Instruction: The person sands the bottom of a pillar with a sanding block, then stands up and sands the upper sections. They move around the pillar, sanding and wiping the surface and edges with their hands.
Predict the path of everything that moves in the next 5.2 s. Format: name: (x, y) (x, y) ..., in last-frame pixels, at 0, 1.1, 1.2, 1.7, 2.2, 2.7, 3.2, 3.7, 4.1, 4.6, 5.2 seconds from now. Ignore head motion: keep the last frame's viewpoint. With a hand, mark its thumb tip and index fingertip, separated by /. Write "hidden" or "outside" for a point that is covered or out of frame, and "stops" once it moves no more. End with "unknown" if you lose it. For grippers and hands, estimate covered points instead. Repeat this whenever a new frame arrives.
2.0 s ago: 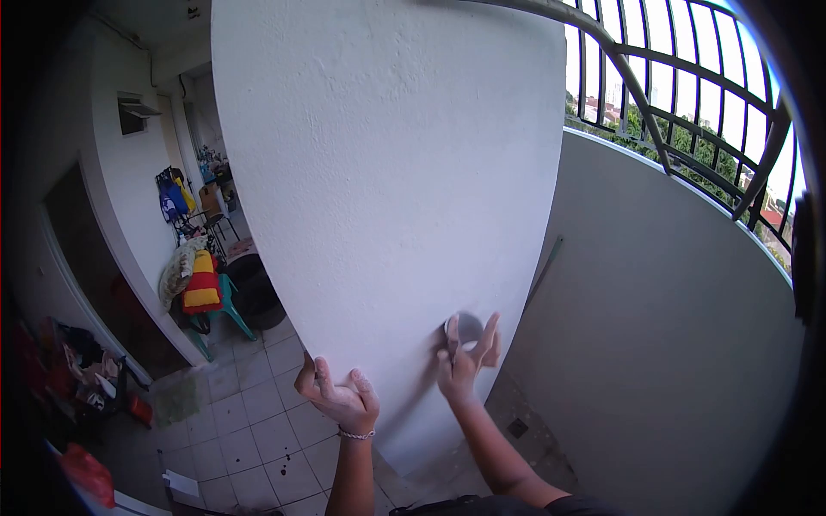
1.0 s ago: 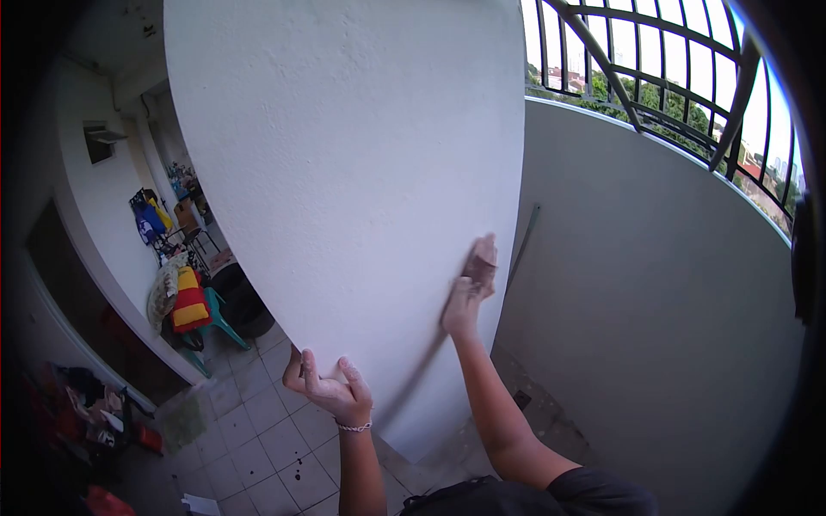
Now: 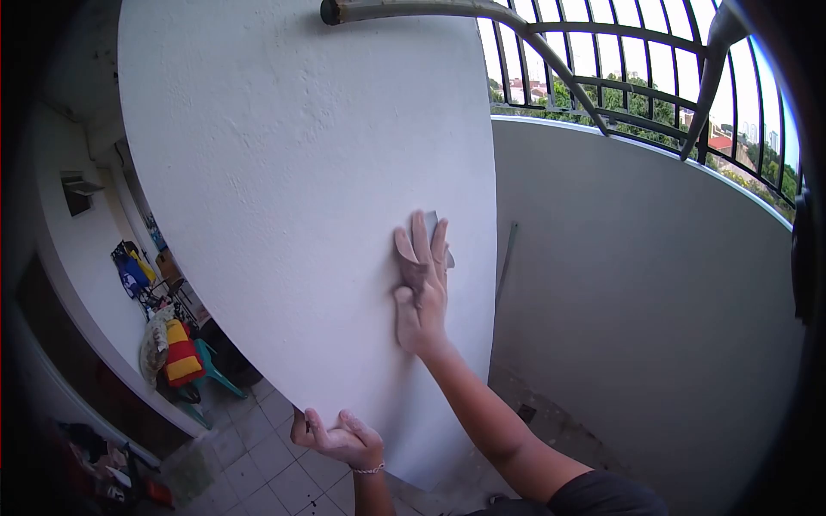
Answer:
grey sandpaper sheet: (423, 252) (432, 297) (474, 306) (481, 288) (471, 294) (432, 291) (410, 253) (379, 219) (410, 115) (450, 68) (440, 57)
left hand: (340, 414)/(303, 409) (341, 418)/(307, 408) (342, 421)/(311, 408) (343, 426)/(320, 408) (343, 426)/(323, 409) (346, 431)/(329, 416) (345, 434)/(329, 421) stops
right hand: (406, 286)/(406, 229) (418, 307)/(437, 267) (462, 303)/(477, 284) (465, 286)/(480, 267) (455, 292)/(468, 268) (414, 299)/(420, 256) (393, 257)/(384, 209) (357, 241)/(338, 182) (398, 121)/(425, 80) (425, 71)/(458, 52) (446, 17)/(466, 17)

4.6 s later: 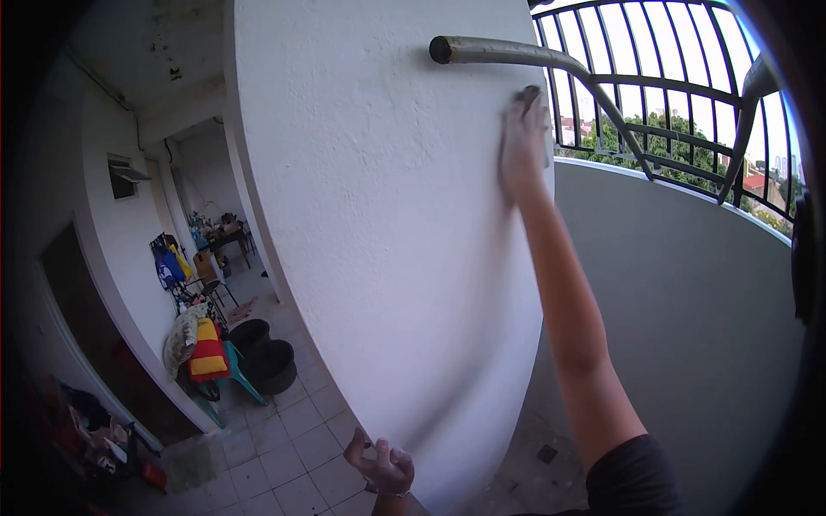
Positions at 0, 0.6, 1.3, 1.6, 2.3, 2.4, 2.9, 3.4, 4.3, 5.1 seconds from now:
grey sandpaper sheet: (529, 114) (522, 103) (513, 90) (526, 33) (535, 153) (536, 237) (531, 79) (546, 231) (449, 204) (510, 197)
left hand: (391, 452)/(379, 438) (389, 452)/(381, 439) (399, 453)/(392, 440) (396, 450)/(389, 437) (420, 402)/(404, 355) (469, 309)/(460, 242) (496, 204)/(499, 140) (347, 365)/(302, 311) (333, 401)/(314, 361) (379, 442)/(334, 391)
right hand: (509, 115)/(535, 99) (525, 63)/(539, 64) (498, 73)/(514, 55) (500, 39)/(523, 30) (517, 164)/(530, 131) (517, 245)/(532, 206) (525, 90)/(532, 66) (529, 232)/(543, 197) (411, 236)/(415, 168) (486, 212)/(500, 160)

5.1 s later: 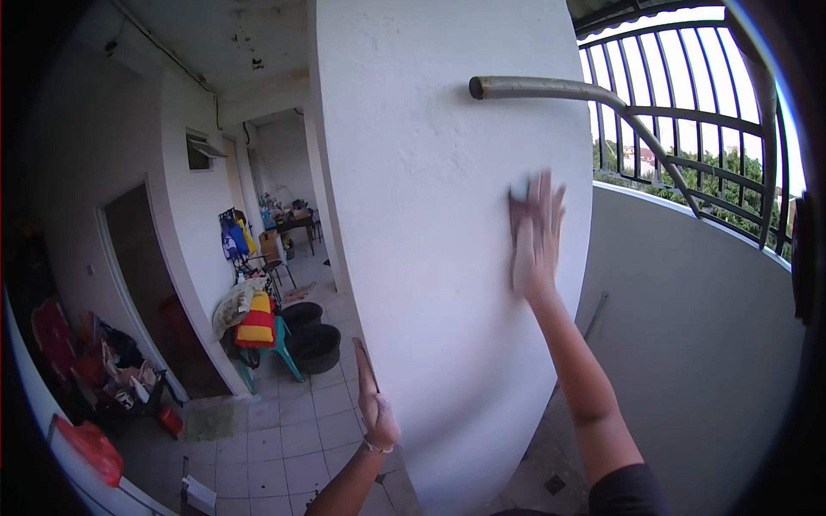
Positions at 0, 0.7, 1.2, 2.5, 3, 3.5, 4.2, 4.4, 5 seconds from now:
grey sandpaper sheet: (528, 213) (399, 261) (394, 346) (551, 428) (571, 449) (534, 345) (389, 194) (415, 364) (391, 335)
left hand: (381, 399)/(358, 352) (412, 419)/(378, 378) (437, 408)/(414, 370) (467, 302)/(457, 247) (461, 383)/(470, 351) (362, 373)/(321, 340) (347, 438)/(341, 419) (349, 444)/(346, 428) (364, 446)/(363, 433)
right hand: (506, 223)/(523, 180) (351, 276)/(346, 215) (353, 380)/(369, 331) (546, 437)/(548, 425) (571, 441)/(571, 430) (526, 363)/(535, 339) (366, 241)/(356, 192) (392, 379)/(393, 352) (386, 363)/(369, 330)

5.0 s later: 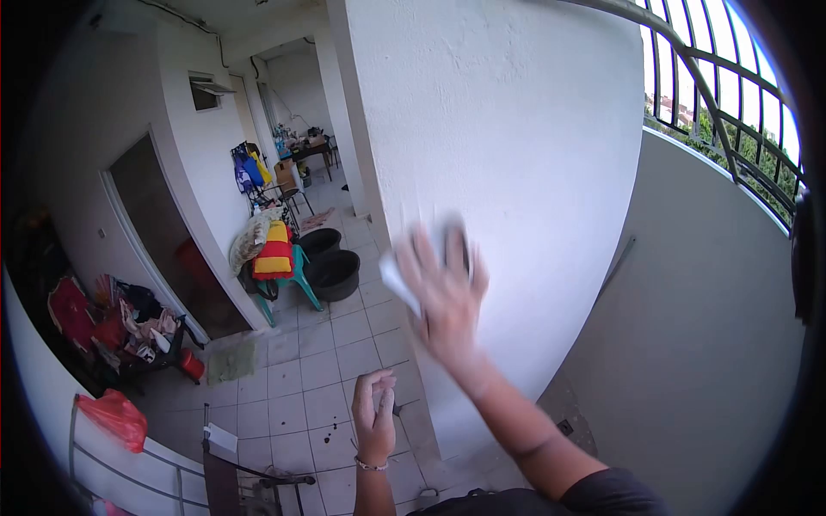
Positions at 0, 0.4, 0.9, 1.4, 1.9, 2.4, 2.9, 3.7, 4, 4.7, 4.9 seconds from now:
grey sandpaper sheet: (426, 264) (443, 312) (470, 296) (456, 140) (434, 351) (399, 245) (403, 207) (486, 423) (528, 415) (530, 387) (503, 349)
left hand: (389, 390)/(388, 376) (360, 391)/(361, 379) (390, 401)/(391, 391) (359, 397)/(360, 386) (373, 398)/(374, 387) (379, 402)/(377, 389) (369, 413)/(368, 400) (424, 275)/(400, 212) (486, 289)/(502, 228) (455, 347)/(495, 324) (446, 285)/(498, 249)
right hand: (418, 297)/(401, 258) (427, 327)/(421, 292) (453, 317)/(449, 286) (416, 182)/(426, 116) (412, 354)/(399, 335) (376, 271)/(345, 231) (373, 220)/(347, 180) (463, 432)/(464, 413) (506, 421)/(531, 403) (519, 379)/(549, 371) (485, 338)/(531, 319)

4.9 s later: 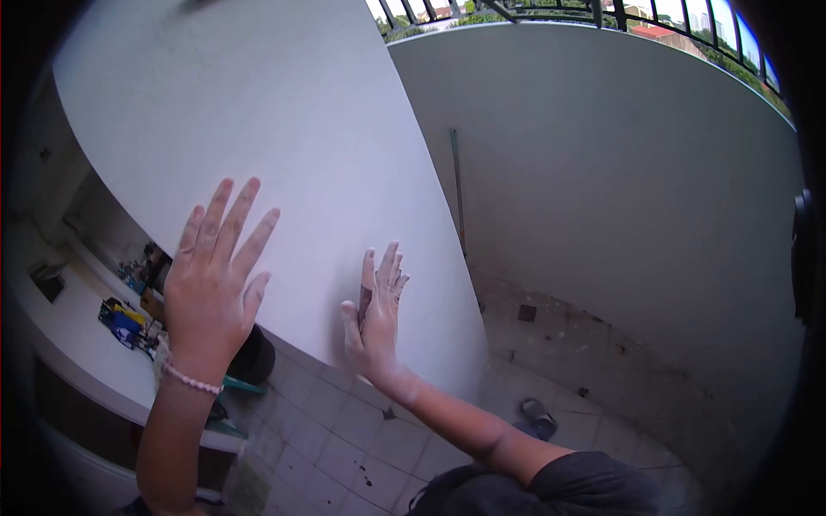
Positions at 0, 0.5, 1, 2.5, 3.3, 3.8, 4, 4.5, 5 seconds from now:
grey sandpaper sheet: (372, 294) (423, 164) (335, 258) (320, 302) (317, 282) (298, 158) (336, 239) (191, 147) (257, 149)
left hand: (268, 281)/(279, 216) (254, 306)/(272, 277) (259, 307)/(271, 268) (268, 316)/(273, 266) (262, 329)/(261, 301) (266, 335)/(262, 304) (270, 329)/(260, 303) (261, 317)/(192, 283) (274, 310)/(180, 276)
right hand: (349, 298)/(373, 252) (415, 159)/(424, 153) (324, 266)/(326, 223) (303, 334)/(276, 321) (314, 293)/(285, 294) (277, 177)/(262, 129) (317, 260)/(299, 223) (191, 208)/(151, 168) (267, 182)/(228, 141)

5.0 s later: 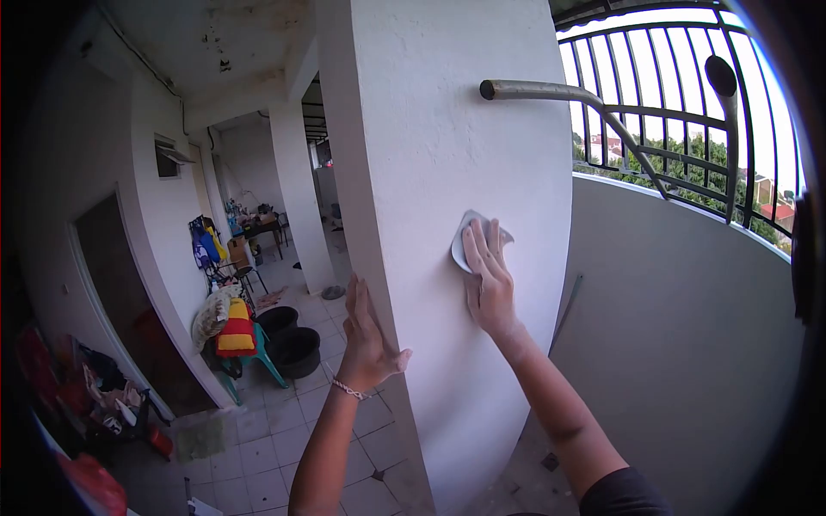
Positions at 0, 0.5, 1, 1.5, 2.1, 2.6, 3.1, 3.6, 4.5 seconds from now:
grey sandpaper sheet: (478, 241) (454, 128) (438, 64) (426, 79) (441, 69) (477, 155) (524, 154) (507, 132) (434, 76)
left hand: (416, 351)/(361, 282) (415, 223)/(399, 144) (400, 220)/(435, 170) (243, 183)/(260, 158) (223, 254)/(237, 215) (158, 322)/(182, 276) (305, 230)/(314, 205) (356, 189)/(351, 160) (448, 99)/(411, 36)
right hand: (468, 265)/(465, 224) (446, 179)/(440, 125) (433, 88)/(434, 48) (422, 104)/(424, 64) (441, 114)/(428, 59) (471, 185)/(460, 142) (514, 181)/(513, 150) (485, 169)/(485, 134) (414, 97)/(412, 57)

